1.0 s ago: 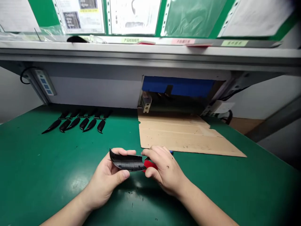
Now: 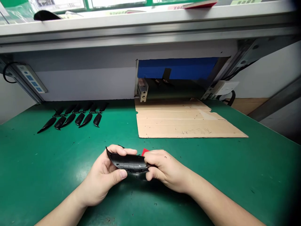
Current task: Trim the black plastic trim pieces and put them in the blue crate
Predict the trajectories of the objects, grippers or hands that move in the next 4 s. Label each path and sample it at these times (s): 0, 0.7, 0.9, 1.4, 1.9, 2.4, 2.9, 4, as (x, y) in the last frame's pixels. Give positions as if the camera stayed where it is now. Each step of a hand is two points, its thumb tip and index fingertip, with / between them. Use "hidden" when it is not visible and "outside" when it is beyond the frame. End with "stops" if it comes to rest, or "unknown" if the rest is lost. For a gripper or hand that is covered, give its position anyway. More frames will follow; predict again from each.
blue utility knife: (168, 145) (165, 146) (160, 153) (157, 149) (167, 155) (172, 154) (172, 157) hidden
curved black trim piece: (127, 162) (105, 149) (117, 152) (111, 152) (103, 155) (105, 159) stops
curved black trim piece: (125, 152) (125, 152) (127, 166) (124, 152) (122, 151) (123, 154) (123, 156) (123, 154)
left hand: (125, 170)/(122, 155) (112, 143)/(112, 138) (129, 163)/(127, 152) (123, 154)/(126, 143) (114, 155)/(116, 141) (115, 158)/(117, 144) (115, 162)/(118, 147) (115, 157)/(117, 144)
right hand: (145, 174)/(153, 173) (141, 153)/(137, 154) (145, 158)/(137, 160) (144, 155)/(143, 143) (142, 172)/(138, 158) (141, 174)/(144, 164) (138, 174)/(145, 170) (143, 171)/(141, 166)

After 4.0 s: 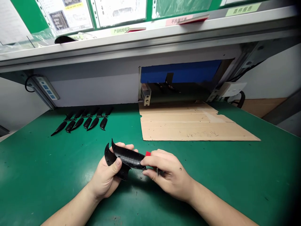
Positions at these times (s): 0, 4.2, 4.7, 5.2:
blue utility knife: hidden (229, 150) (206, 137) (187, 128)
right hand: (145, 170)/(144, 167) (185, 138)/(188, 138) (174, 104)/(176, 106) (182, 102)/(181, 109)

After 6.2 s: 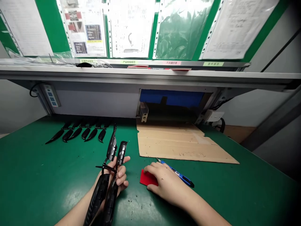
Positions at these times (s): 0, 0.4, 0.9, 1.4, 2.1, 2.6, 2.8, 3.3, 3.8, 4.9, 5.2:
red sanding pad: (148, 178) (140, 172) (141, 171) (142, 172) (143, 174) (146, 168) (146, 169) (148, 164) (154, 174) stops
curved black trim piece: (112, 144) (132, 154) (134, 154) (135, 157) (132, 155) (137, 158) (138, 160) (140, 162) (152, 190) (155, 192) (160, 163)
curved black trim piece: (121, 154) (134, 164) (134, 166) (135, 168) (135, 166) (136, 171) (137, 172) (137, 174) (138, 175) (145, 173) (147, 173)
curved black trim piece: (110, 204) (116, 212) (114, 217) (114, 218) (111, 222) hidden hidden hidden (102, 213) (123, 154) (126, 144)
curved black trim piece: (97, 198) (109, 210) (107, 213) (105, 214) (104, 216) (108, 216) (106, 219) (110, 220) outside (133, 201) (140, 195)
thin black plastic sprue: (107, 168) (120, 177) (122, 176) (121, 178) (119, 178) (122, 180) (121, 182) (122, 185) (120, 197) (134, 212) (132, 162)
left hand: (117, 156)/(129, 157) (129, 169)/(128, 186) (130, 171)/(130, 185) (130, 172)/(129, 188) (130, 168)/(135, 181) (134, 171)/(137, 182) (133, 172)/(133, 182) (134, 173)/(142, 178) (134, 177)/(137, 170) (142, 221)/(133, 221) (128, 164)/(127, 168)
right hand: (151, 185)/(146, 175) (142, 179)/(136, 168) (141, 181)/(134, 171) (141, 179)/(135, 171) (149, 172)/(143, 168) (143, 170)/(140, 165) (143, 170)/(138, 168) (151, 164)/(145, 164) (154, 164)/(152, 163) (155, 198)/(150, 195) (152, 160)/(152, 153)

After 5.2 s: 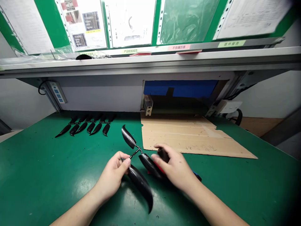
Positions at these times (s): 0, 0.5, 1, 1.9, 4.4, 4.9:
curved black trim piece: (163, 155) (154, 168) (143, 184) (148, 199) stops
curved black trim piece: (150, 165) (152, 164) (137, 172) (150, 171) hidden hidden
curved black trim piece: (128, 137) (128, 139) (138, 138) (137, 168) hidden hidden
curved black trim piece: (142, 186) (143, 191) (110, 177) (110, 197) (133, 163) (133, 163)
thin black plastic sprue: (134, 154) (135, 158) (129, 157) (142, 182) (97, 149) (18, 140)
left hand: (130, 156)/(130, 160) (137, 165)/(131, 170) (123, 150)/(118, 158) (134, 162)/(128, 172) (102, 137)/(107, 148) (61, 129)/(74, 126)
right hand: (155, 152)/(155, 146) (150, 167)/(148, 161) (140, 189)/(143, 166) (160, 171)/(154, 169) unknown

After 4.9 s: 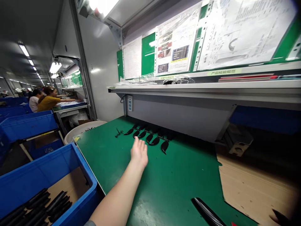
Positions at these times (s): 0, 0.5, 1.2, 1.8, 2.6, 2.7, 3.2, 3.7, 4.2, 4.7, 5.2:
curved black trim piece: hidden outside outside outside outside outside (216, 222) (210, 215) (214, 218) (222, 224) (220, 220)
curved black trim piece: (208, 212) (208, 212) (208, 212) (208, 212) (208, 212) (208, 212) (215, 220) outside outside outside outside
left hand: (140, 135)/(146, 135) outside (222, 217)/(227, 214) outside outside outside (223, 214)/(232, 225) (218, 208)/(225, 215) (225, 214)/(231, 222) (230, 220)/outside (225, 215)/(240, 222)

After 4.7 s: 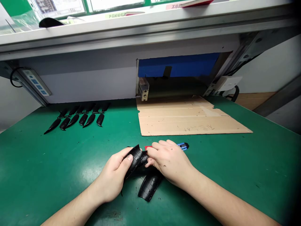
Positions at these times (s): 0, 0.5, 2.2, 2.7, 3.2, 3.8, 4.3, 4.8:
blue utility knife: (181, 147) (170, 150) hidden hidden (213, 168) (169, 145) (177, 146) (156, 155)
curved black trim piece: hidden hidden hidden hidden (133, 157) (126, 152) (128, 160) (130, 161)
right hand: (143, 158)/(154, 159) (155, 149)/(163, 153) unknown

